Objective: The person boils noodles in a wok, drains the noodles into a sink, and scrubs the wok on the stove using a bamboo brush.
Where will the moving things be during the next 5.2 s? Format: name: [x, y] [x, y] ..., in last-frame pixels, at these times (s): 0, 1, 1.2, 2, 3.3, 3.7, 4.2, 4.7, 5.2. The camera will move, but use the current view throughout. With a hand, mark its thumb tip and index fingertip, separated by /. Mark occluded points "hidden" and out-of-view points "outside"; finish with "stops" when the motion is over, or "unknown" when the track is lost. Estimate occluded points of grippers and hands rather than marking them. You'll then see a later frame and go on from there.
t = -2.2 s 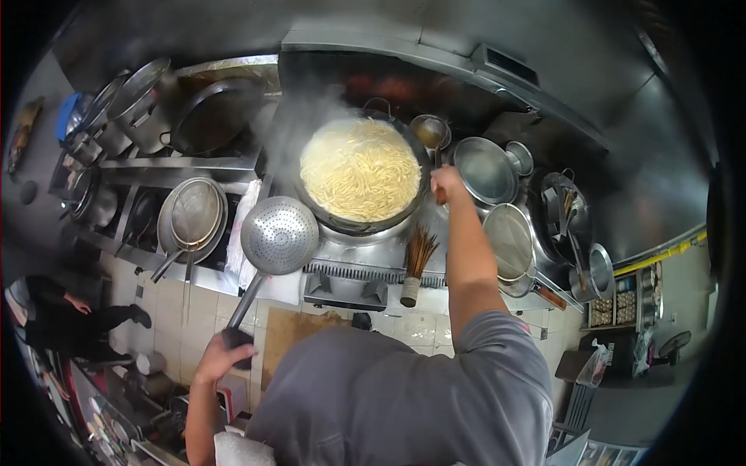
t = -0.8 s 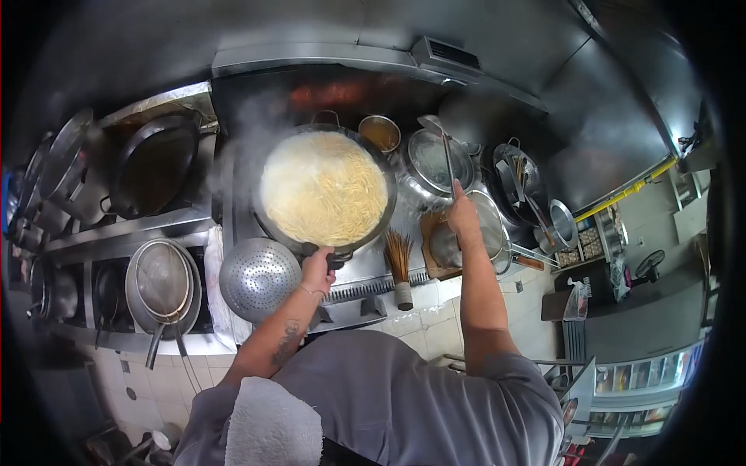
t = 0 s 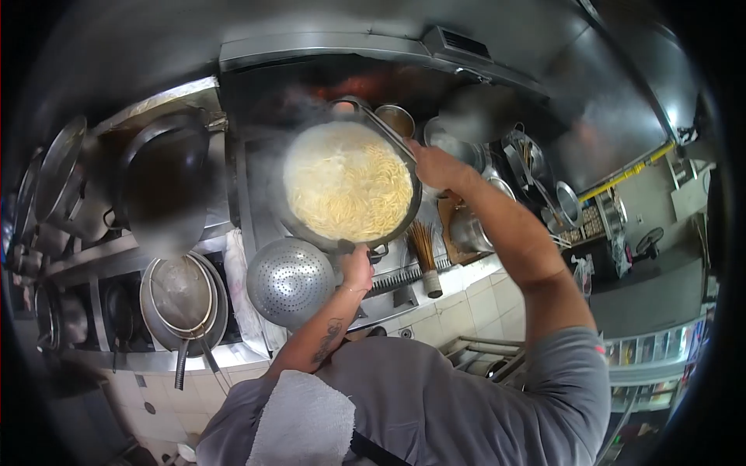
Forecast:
black two-handled wok: [351, 183] [419, 169] [468, 173] [586, 208] [586, 174] [570, 150] [567, 154] [573, 173] [574, 172]
steel ladle with wooden grip: [390, 134] [522, 125] [563, 139] [631, 206] [617, 167] [605, 142] [591, 132] [582, 145] [577, 144]
small dark cloth: [353, 249] [415, 239] [473, 236] [578, 226] [589, 195] [582, 178] [586, 177] [590, 187] [589, 186]
yellow noodles: [349, 183] [427, 171] [479, 177] [590, 210] [593, 176] [583, 154] [581, 152] [582, 165] [579, 160]
left hand: [366, 246]/[367, 254] [422, 236]/[423, 242] [478, 230]/[480, 237] [580, 228]/[579, 229] [592, 196]/[592, 196] [584, 177]/[585, 177] [585, 174]/[584, 174] [589, 184]/[588, 184] [588, 183]/[587, 184]
right hand: [421, 167]/[406, 138] [531, 144]/[522, 139] [567, 154]/[565, 159] [634, 219]/[630, 213] [622, 179]/[619, 170] [611, 150]/[605, 141] [594, 135]/[588, 131] [585, 147]/[580, 145] [579, 146]/[575, 145]

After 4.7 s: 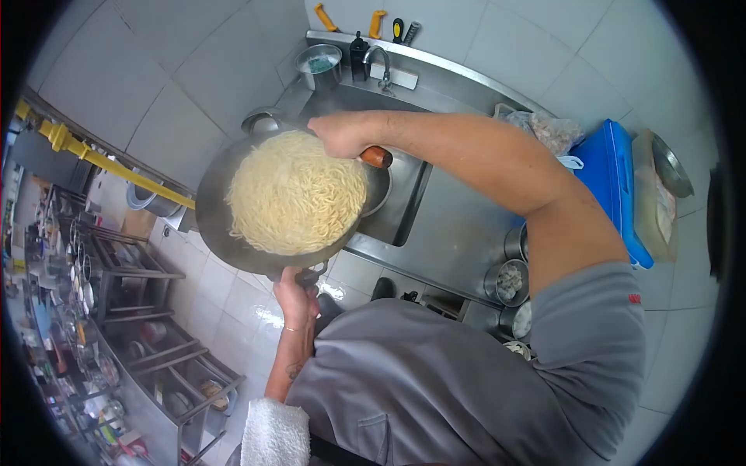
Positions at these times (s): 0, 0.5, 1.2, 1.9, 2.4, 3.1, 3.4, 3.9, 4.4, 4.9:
black two-handled wok: [281, 200] [282, 196] [269, 185] [262, 152] [268, 144] [260, 115] [269, 102] [265, 88] [273, 116] [221, 287]
steel ladle with wooden grip: [309, 128] [308, 125] [403, 112] [311, 169] hidden hidden hidden hidden [443, 188] [420, 181]
small dark cloth: [303, 277] [301, 271] [272, 257] hidden hidden hidden hidden hidden hidden hidden
yellow noodles: [296, 193] [309, 188] [362, 180] stops
left hand: [296, 264]/[300, 265] [295, 260]/[298, 261] [272, 245]/[279, 244] [245, 219]/[247, 221] [254, 211]/[255, 213] [253, 177]/[252, 183] [254, 166]/[257, 174] [255, 158]/[252, 164] [258, 184]/[257, 186] [224, 365]/[226, 370]
right hand: [336, 144]/[321, 133] [334, 140]/[325, 134] [431, 174]/[430, 136] [353, 213]/[344, 190] [380, 196]/[374, 181] [391, 196]/[379, 171] [422, 172]/[407, 146] [449, 200]/[432, 177] [462, 218]/[450, 190] [441, 174]/[445, 148]

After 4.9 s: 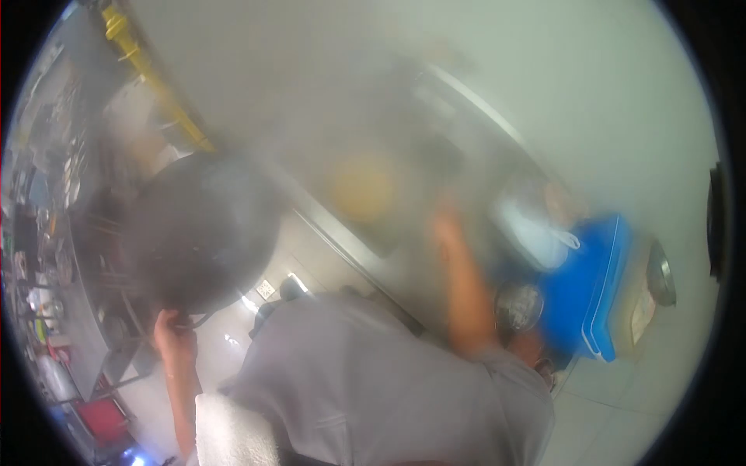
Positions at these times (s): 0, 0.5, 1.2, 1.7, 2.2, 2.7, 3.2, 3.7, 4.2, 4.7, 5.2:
black two-handled wok: [200, 235] [139, 312] [121, 278] [76, 201] [63, 122] [85, 60] [121, 20] [155, 12] stops
steel ladle with wooden grip: [419, 214] [401, 201] [409, 171] [406, 190] [386, 227] [233, 254] [119, 271] [102, 77] [178, 27] [153, 10] [145, 25]
small dark cloth: hidden [167, 360] [144, 322] [94, 253] [67, 168] [78, 94] [109, 44] [141, 33] [120, 40] [107, 41] [114, 40]
left hand: [173, 309]/[173, 315] [154, 352]/[161, 356] [144, 317]/[145, 321] [92, 248]/[92, 249] [68, 165]/[68, 167] [79, 90]/[80, 93] [111, 41]/[110, 44] [143, 31]/[142, 33] [126, 34]/[123, 40] [111, 36]/[110, 40] [118, 34]/[117, 39]
right hand: [440, 213]/[452, 192] [403, 206]/[403, 210] [410, 183]/[410, 188] [396, 199]/[403, 202] [339, 233]/[345, 246] [225, 268]/[229, 279] [154, 235]/[154, 245] [100, 88]/[104, 88] [168, 36]/[175, 33] [151, 11]/[147, 13] [133, 33]/[144, 29]

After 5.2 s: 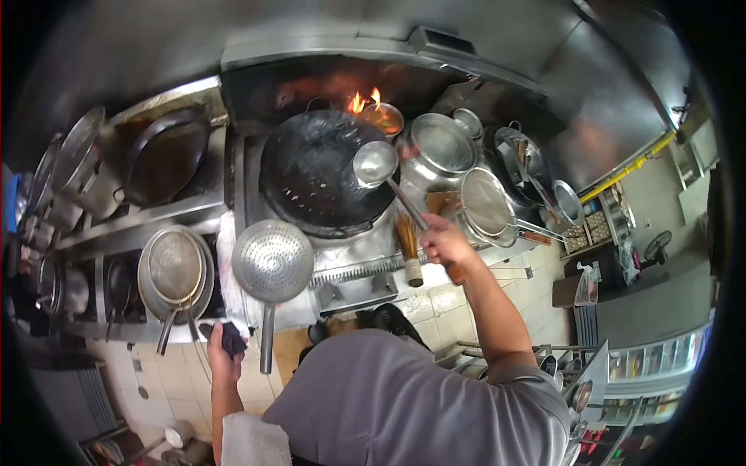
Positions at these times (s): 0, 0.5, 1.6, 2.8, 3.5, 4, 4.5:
steel ladle with wooden grip: [407, 205] [469, 98] [443, 162] [469, 178] [466, 170] [443, 173] [409, 204]
perforated steel skimmer: [273, 261] [273, 261] [312, 187] [252, 273] [287, 253] stops
small dark cloth: [230, 339] [224, 367] [290, 289] [261, 358] [287, 301] [285, 306] hidden
steel swivel faucet: [459, 71] [455, 73] [468, 95] [468, 95] [468, 95] [468, 95] hidden
left hand: [216, 323]/[229, 330] [215, 355]/[223, 359] [304, 272]/[308, 277] [266, 355]/[267, 348] [298, 303]/[284, 297] [297, 296]/[280, 275] [356, 167]/[357, 176]
right hand: [428, 232]/[425, 209] [480, 121]/[474, 109] [452, 172]/[451, 170] [477, 184]/[479, 189] [462, 202]/[470, 178] [450, 181]/[450, 182] [440, 236]/[428, 219]

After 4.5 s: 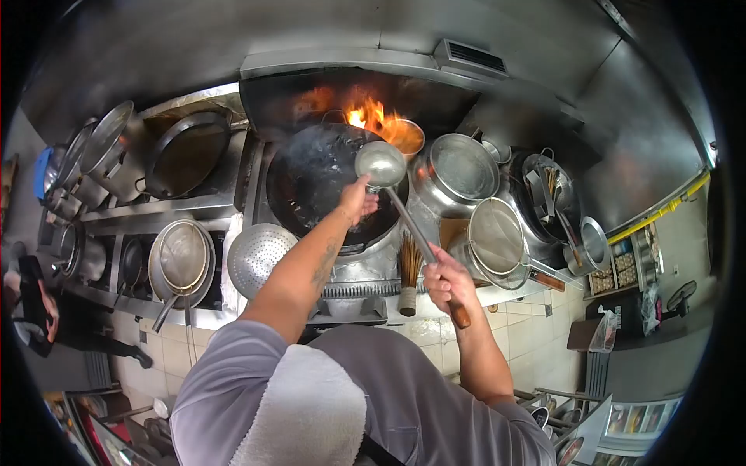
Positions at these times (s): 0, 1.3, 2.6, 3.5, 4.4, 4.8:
steel ladle with wooden grip: [409, 226] [396, 167] [417, 246] [426, 276] stops
bamboo wok brush: [409, 275] [409, 275] [409, 275] [409, 265] [337, 225] [344, 227]
left hand: [368, 179]/[370, 189] [325, 165]/[327, 164] [385, 224]/[382, 210] [349, 240]/[343, 242] [375, 257]/[370, 261] [375, 256]/[371, 258]
right hand: [434, 266]/[427, 245] [398, 212]/[407, 217] [422, 292]/[424, 262] [403, 291]/[425, 268] [361, 217]/[348, 200] [370, 223]/[354, 208]

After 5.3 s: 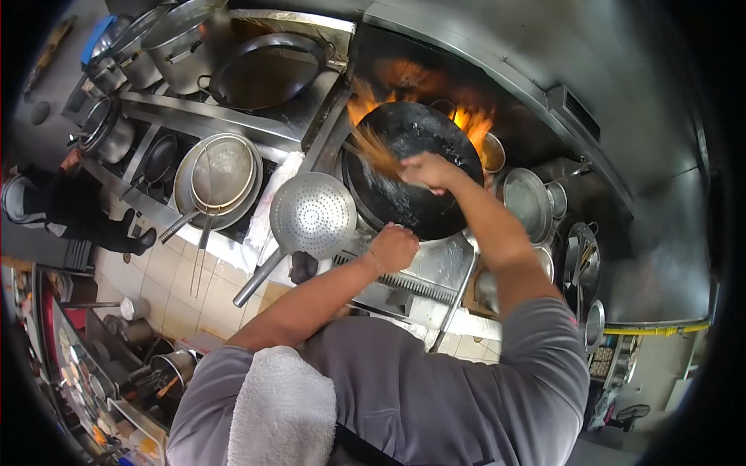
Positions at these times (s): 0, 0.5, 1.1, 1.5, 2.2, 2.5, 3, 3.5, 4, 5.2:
bamboo wok brush: [385, 161] [392, 203] [394, 143] [372, 150] [373, 135] [383, 133] [414, 174] [419, 163] [443, 155] [379, 153]
left hand: [415, 254]/[408, 251] [298, 273]/[298, 255] [211, 300]/[204, 283] [241, 264]/[244, 245] [257, 265]/[261, 245] [293, 268]/[302, 252] [355, 266]/[370, 250] [391, 252]/[389, 249] stops
right hand: [413, 190]/[410, 176] [416, 210]/[410, 195] [392, 173]/[399, 160] [389, 172]/[395, 158] [383, 166]/[391, 152] [394, 161]/[399, 150] [410, 201]/[408, 197] [425, 184]/[426, 187] [436, 179]/[444, 167] [390, 182]/[398, 170]

